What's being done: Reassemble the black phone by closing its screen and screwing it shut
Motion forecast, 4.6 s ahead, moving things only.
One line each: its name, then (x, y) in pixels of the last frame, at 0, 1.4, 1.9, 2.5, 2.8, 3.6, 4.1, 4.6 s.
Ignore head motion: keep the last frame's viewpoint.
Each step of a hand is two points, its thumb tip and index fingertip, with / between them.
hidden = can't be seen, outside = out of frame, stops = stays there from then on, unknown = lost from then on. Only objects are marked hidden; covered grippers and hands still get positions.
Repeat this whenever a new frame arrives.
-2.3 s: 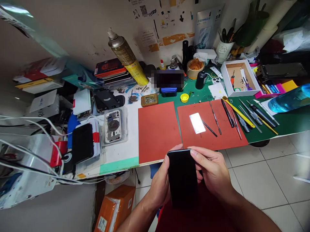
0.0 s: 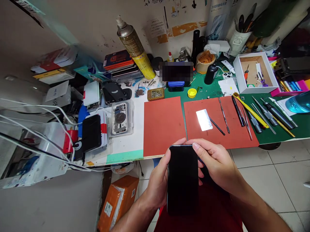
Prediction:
black smartphone: (183, 179) (173, 164) (166, 156) (165, 155) (165, 150) (166, 144) stops
left hand: (172, 146)/(185, 140) (159, 138)/(169, 129) (148, 134)/(161, 123) (164, 141)/(156, 123) (163, 136)/(152, 120) (141, 125)/(152, 115) stops
right hand: (192, 143)/(180, 146) (196, 146)/(191, 152) (188, 170)/(183, 167) (187, 173)/(179, 185) (180, 172)/(175, 169) (175, 163)/(177, 155) (172, 165)/(174, 155) (171, 165)/(175, 161)

